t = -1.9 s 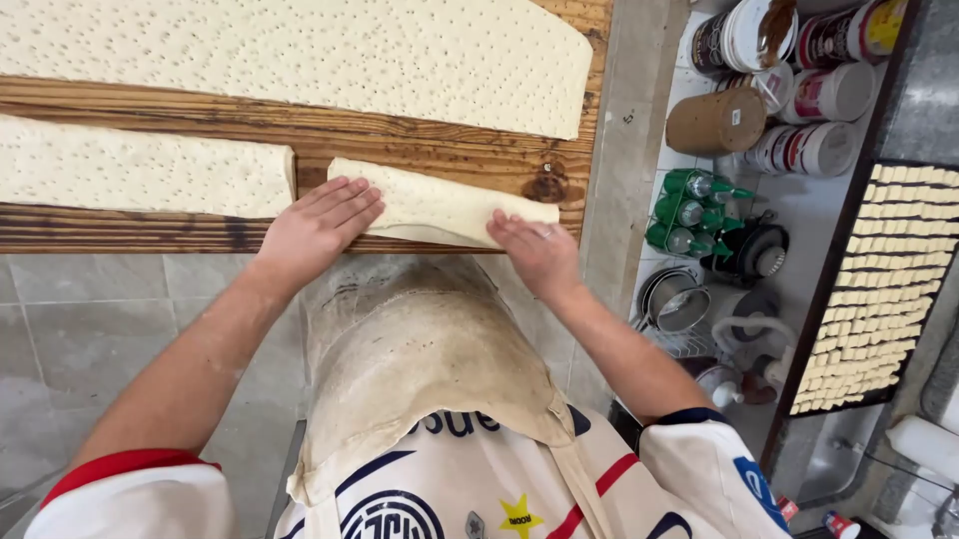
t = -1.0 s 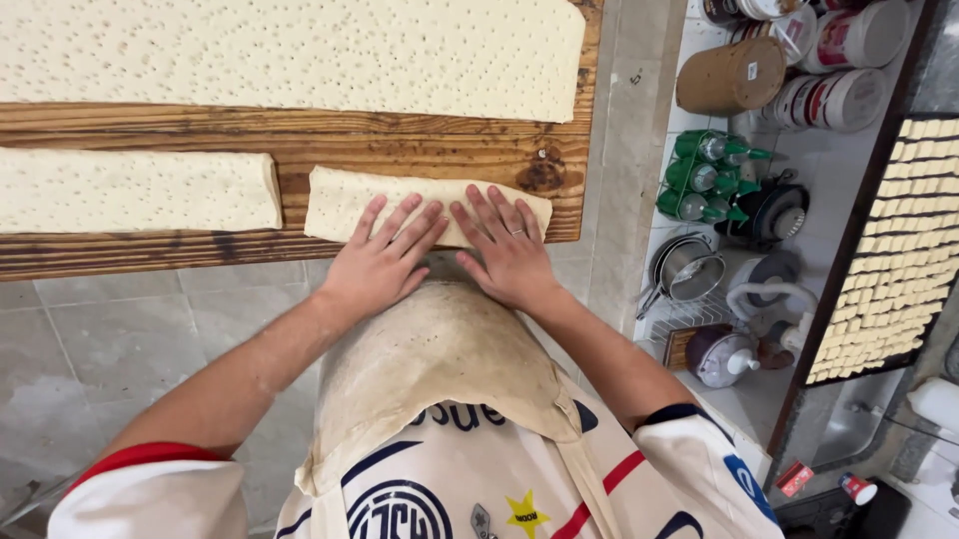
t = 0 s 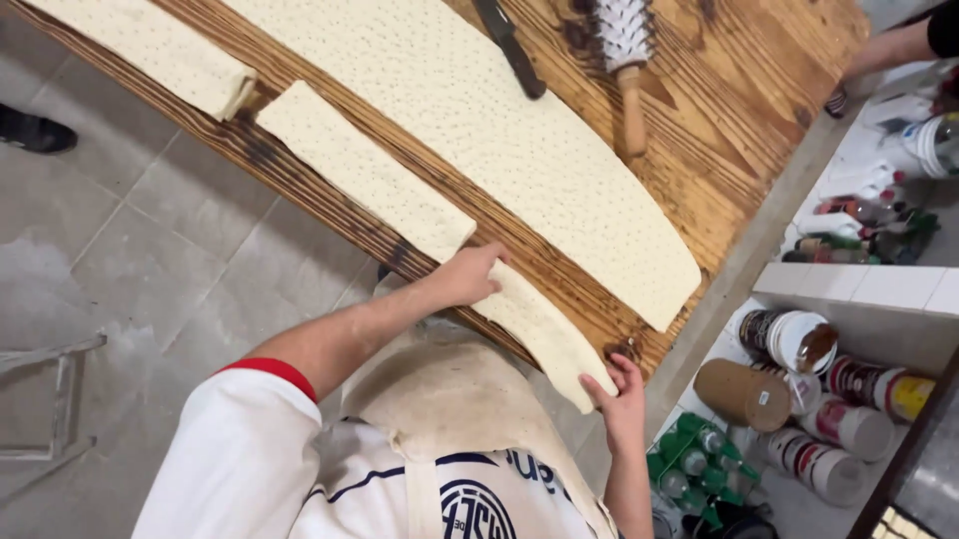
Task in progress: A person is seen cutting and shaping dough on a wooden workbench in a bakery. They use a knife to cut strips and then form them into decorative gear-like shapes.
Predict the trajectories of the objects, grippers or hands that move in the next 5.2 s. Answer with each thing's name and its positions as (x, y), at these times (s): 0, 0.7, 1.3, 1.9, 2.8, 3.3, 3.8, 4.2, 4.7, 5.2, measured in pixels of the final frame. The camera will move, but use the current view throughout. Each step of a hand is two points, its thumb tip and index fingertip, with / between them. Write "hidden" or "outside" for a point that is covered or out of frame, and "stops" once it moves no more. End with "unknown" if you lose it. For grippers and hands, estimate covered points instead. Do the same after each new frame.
folded dough strip: (547, 332) (478, 292) (419, 224) (307, 184) (212, 126) (168, 101) outside outside stops
folded dough strip: (367, 169) (367, 169) (395, 188) (235, 119) hidden hidden hidden hidden hidden hidden
left hand: (501, 288)/(508, 264) (380, 224)/(401, 199) (321, 136)/(309, 89) (10, 11)/outside outside outside outside outside outside outside
right hand: (585, 378)/(612, 358) (540, 338)/(565, 310) (419, 231)/(466, 235) (288, 164)/(353, 149) (129, 79)/(245, 82) outside outside outside (190, 37)/outside outside

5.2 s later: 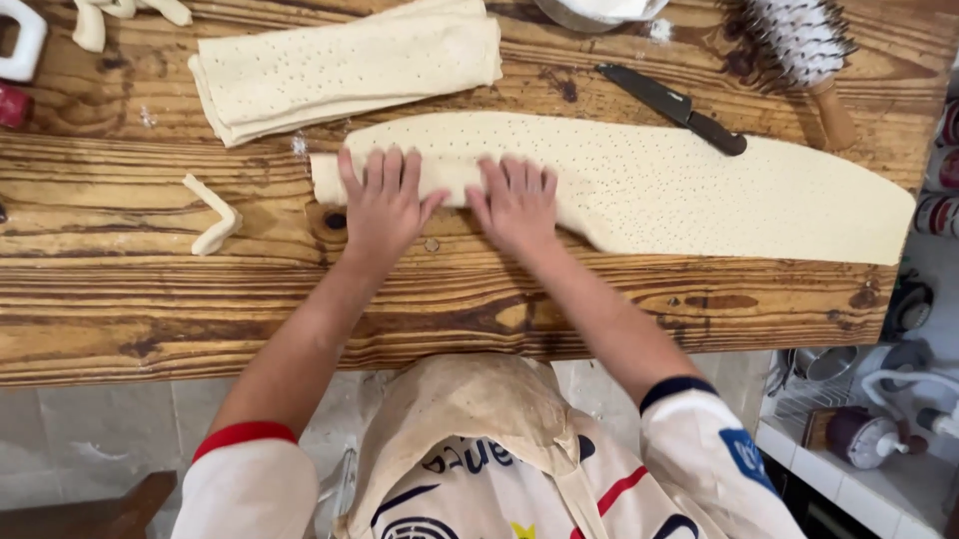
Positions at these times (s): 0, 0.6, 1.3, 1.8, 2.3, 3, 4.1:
large perforated dough sheet: (614, 183) (625, 186) (620, 186) (622, 183) (632, 184) (627, 175) (674, 172)
left hand: (446, 193)/(414, 152) (445, 177)/(419, 136) (592, 240)/(602, 190) (639, 238)/(640, 190) (693, 241)/(709, 198) (738, 249)/(746, 196) (819, 252)/(849, 212)
right hand: (465, 194)/(479, 161) (527, 182)/(542, 149) (635, 205)/(647, 190) (689, 210)/(698, 200) (764, 214)/(752, 205) (799, 168)/(795, 167) (892, 228)/(892, 212)

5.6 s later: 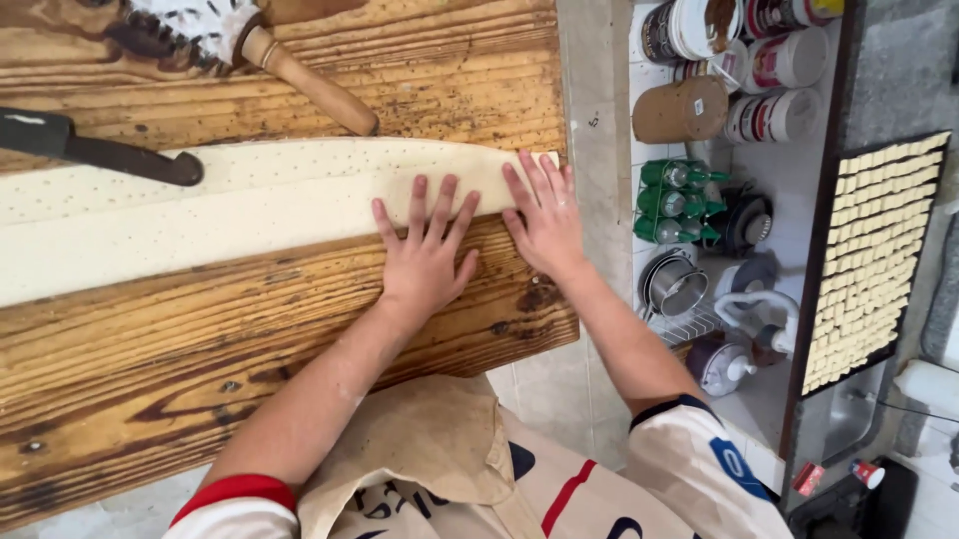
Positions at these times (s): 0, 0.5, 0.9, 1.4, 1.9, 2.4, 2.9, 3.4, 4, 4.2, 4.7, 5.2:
large perforated dough sheet: (225, 210) (104, 227) (79, 217) outside outside outside outside outside outside outside (75, 227) (214, 199)
dark-handled knife: (67, 144) (67, 144) (67, 144) (65, 128) outside outside outside outside outside (94, 227) (363, 178) (579, 169)
left hand: (473, 247)/(479, 193) (426, 252)/(417, 198) (309, 266)/(302, 215) outside outside outside outside outside outside unknown
right hand: (502, 205)/(504, 165) (450, 232)/(455, 182) (397, 245)/(391, 196) (152, 196)/(125, 137) (4, 264)/outside outside outside outside (75, 193)/outside (204, 191)/(99, 211) (482, 160)/(376, 165) (688, 172)/(585, 149)

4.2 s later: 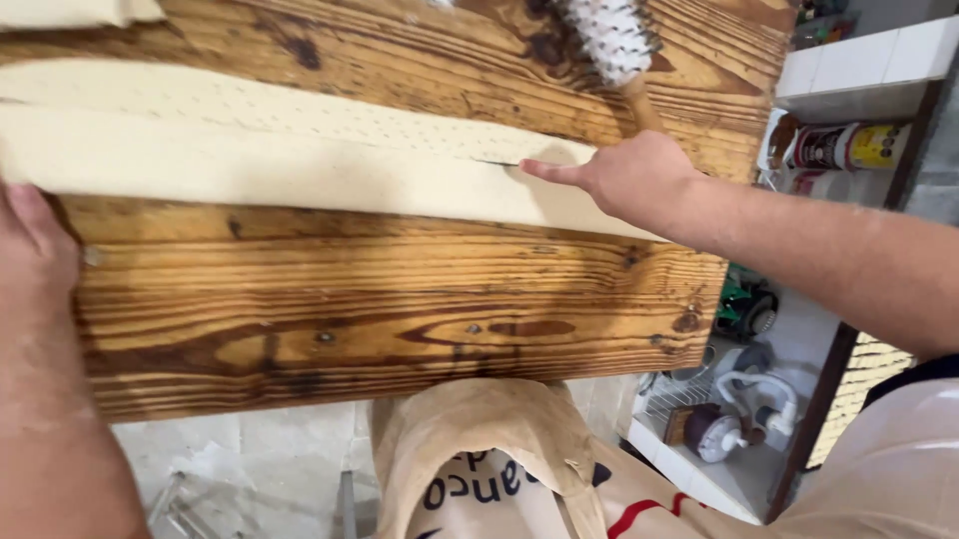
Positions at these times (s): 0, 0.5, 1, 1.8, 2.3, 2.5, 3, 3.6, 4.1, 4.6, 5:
large perforated dough sheet: (341, 149) (447, 159) (514, 169) (395, 131) stops
dark-handled knife: (506, 165) (675, 189) (818, 230) (706, 300) (712, 213) (712, 212) (713, 213) (728, 214) (678, 289) (619, 233) (602, 328)
right hand: (629, 165)/(527, 155) (769, 201)/(676, 181) (887, 251)/(805, 214) (709, 318)/(704, 296) (715, 227)/(710, 214) (712, 226)/(708, 214) (718, 227)/(711, 216) (738, 239)/(727, 220) (659, 312)/(671, 250) (597, 290)/(609, 223) (590, 349)/(596, 284)

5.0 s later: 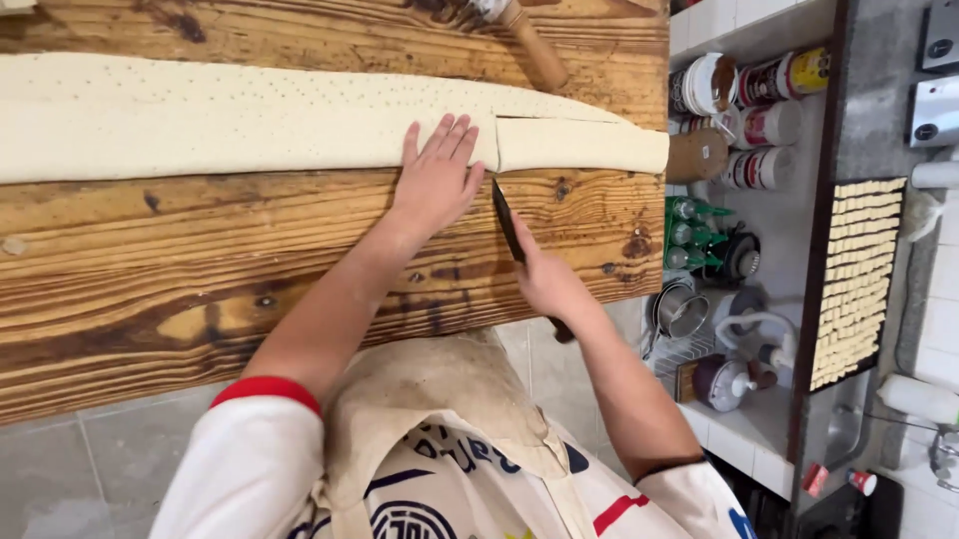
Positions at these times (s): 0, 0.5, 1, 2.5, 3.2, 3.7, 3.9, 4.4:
dark-handled knife: (512, 240) (418, 129) (424, 131) (219, 258) (106, 124) outside outside outside
left hand: (482, 169)/(474, 136) (349, 208)/(338, 165) (345, 174)/(321, 120) (214, 174)/(213, 122) outside outside outside outside
right hand: (515, 268)/(509, 208) (449, 149)/(433, 129) (451, 148)/(438, 134) (209, 288)/(210, 207) (151, 143)/(120, 122) outside/(2, 180) outside outside

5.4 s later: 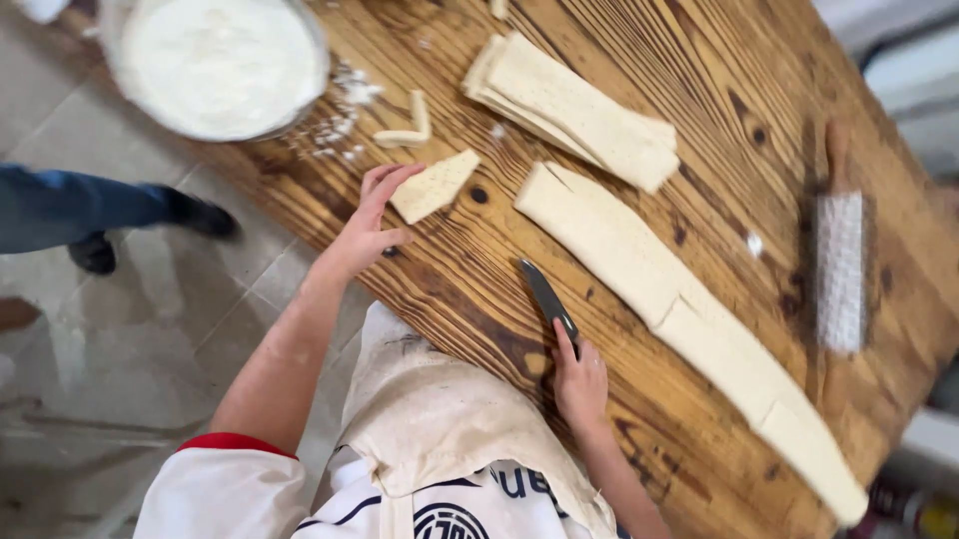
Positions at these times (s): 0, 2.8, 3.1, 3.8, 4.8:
dark-handled knife: (554, 311) (552, 289) stops
thin bent dough scrap: (412, 127) (392, 124) (399, 179) (331, 484) outside
right hand: (556, 353)/(556, 323) (416, 118)/(407, 99) (421, 180)/(418, 163) (366, 456)/(363, 434) outside

